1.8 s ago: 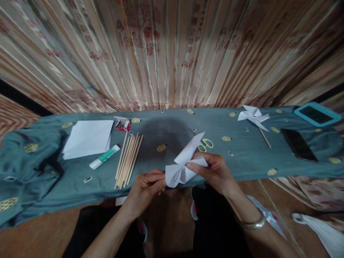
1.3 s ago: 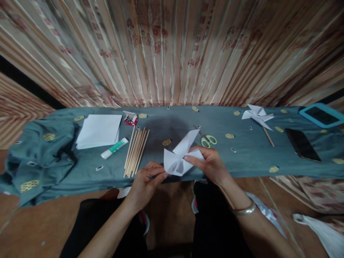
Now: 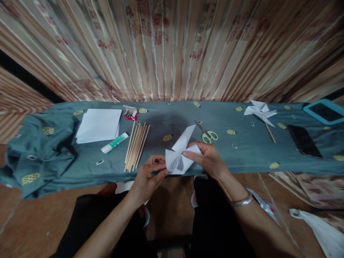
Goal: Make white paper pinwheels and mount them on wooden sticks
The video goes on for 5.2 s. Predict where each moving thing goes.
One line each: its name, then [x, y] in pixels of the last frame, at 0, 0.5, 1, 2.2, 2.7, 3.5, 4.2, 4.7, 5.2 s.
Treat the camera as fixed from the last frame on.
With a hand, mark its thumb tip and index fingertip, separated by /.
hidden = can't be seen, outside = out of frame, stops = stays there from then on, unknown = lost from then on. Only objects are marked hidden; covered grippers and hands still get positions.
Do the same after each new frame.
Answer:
white paper pinwheel: [181, 154] [180, 156] [180, 160] [170, 164] stops
wooden stick: hidden [154, 196] [156, 198] [169, 206] [169, 203] stops
left hand: [170, 170]/[175, 169] [170, 173]/[175, 171] [170, 176]/[175, 176] [176, 182]/[174, 182] [177, 181]/[173, 181] [174, 177]/[173, 179] [173, 177]/[173, 177] [174, 176]/[174, 179] [174, 176]/[174, 181]
right hand: [183, 154]/[184, 153] [180, 155]/[181, 148] [179, 161]/[181, 158] [172, 162]/[172, 163] [172, 162]/[175, 163] stops

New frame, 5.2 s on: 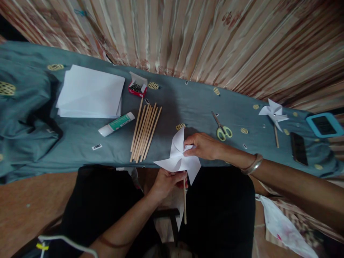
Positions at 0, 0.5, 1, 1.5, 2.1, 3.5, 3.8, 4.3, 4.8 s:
wooden stick: [185, 199] [182, 198] [180, 199] [181, 197] [183, 196] [184, 194] [183, 193] [182, 191] [186, 191]

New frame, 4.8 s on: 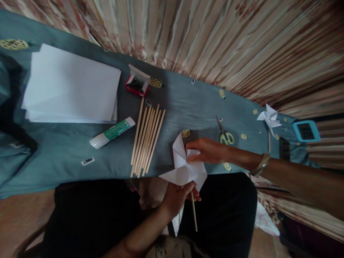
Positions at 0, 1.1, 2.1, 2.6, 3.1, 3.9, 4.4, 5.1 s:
white paper pinwheel: [186, 164] [217, 169] [211, 182] [204, 177] [206, 183] [217, 195] [216, 197] [219, 203]
wooden stick: [193, 207] [198, 179] hidden hidden hidden [193, 190] [194, 193] [163, 205]
left hand: [198, 181]/[195, 187] [196, 189]/[200, 196] [196, 196]/[196, 203] [191, 189]/[193, 192] [197, 194]/[195, 186] [192, 191]/[199, 190] [195, 194]/[201, 192] [194, 195]/[202, 191]
right hand: [189, 162]/[191, 160] [234, 174]/[229, 164] [218, 188]/[214, 185] [209, 183]/[206, 176] [213, 190]/[208, 184] [230, 193]/[232, 176] [227, 224]/[221, 190] [217, 200]/[217, 198]

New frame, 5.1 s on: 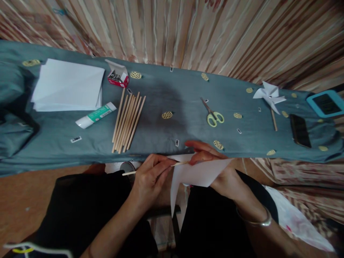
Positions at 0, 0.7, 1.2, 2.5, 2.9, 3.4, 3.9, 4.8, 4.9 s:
white paper pinwheel: [193, 172] [190, 171] [191, 169] [189, 171] [188, 171] [188, 171] [188, 171] [188, 163] [181, 152]
wooden stick: [134, 173] [132, 174] [130, 176] [129, 176] [130, 177] [129, 178] [129, 177] [167, 165] [166, 165]
right hand: [193, 171]/[191, 167] [193, 167]/[188, 167] [191, 164]/[186, 163] [190, 168]/[186, 167] [189, 168]/[186, 167] [191, 168]/[186, 168] [190, 168]/[187, 167] [197, 162]/[200, 135] [212, 154]/[217, 124]

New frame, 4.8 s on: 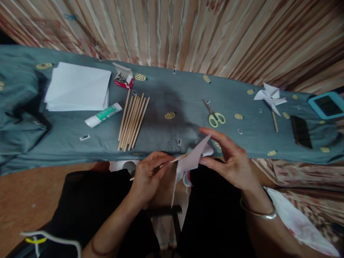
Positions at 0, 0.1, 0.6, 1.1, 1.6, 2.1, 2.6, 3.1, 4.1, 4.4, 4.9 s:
white paper pinwheel: [190, 161] [184, 150] [175, 107] [191, 84] [187, 66] [181, 69] [182, 69] [188, 70] [194, 73] [191, 71] [192, 77]
wooden stick: [170, 162] [170, 162] [168, 160] [178, 141] [177, 121] [169, 118] [173, 115] [174, 116] [174, 118] [175, 114] [171, 124]
left hand: [170, 163]/[177, 160] [172, 160]/[174, 158] [176, 131]/[169, 120] [189, 122]/[181, 114] [180, 116]/[177, 111] [172, 111]/[170, 108] [176, 111]/[173, 107] [178, 111]/[175, 109] [179, 112]/[178, 109] [178, 112]/[177, 110] [178, 116]/[178, 114]
right hand: [199, 159]/[202, 134] [213, 151]/[218, 123] [172, 164]/[169, 156] [170, 153]/[170, 159] [189, 126]/[184, 126] [216, 63]/[210, 67] [202, 83]/[198, 86] [206, 80]/[204, 82] [214, 85]/[210, 87] [196, 91]/[192, 98] [232, 78]/[234, 73]

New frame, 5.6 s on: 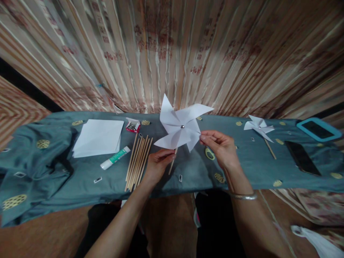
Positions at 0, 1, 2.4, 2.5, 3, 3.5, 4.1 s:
white paper pinwheel: [182, 127] [186, 129] [182, 128] [182, 128] [177, 128] [184, 130] [172, 123]
right hand: [199, 137]/[200, 135] [204, 137]/[204, 142] [188, 144]/[189, 146] [184, 145]/[185, 147] [206, 135]/[207, 140] [198, 138]/[196, 140] [171, 168]/[173, 168]

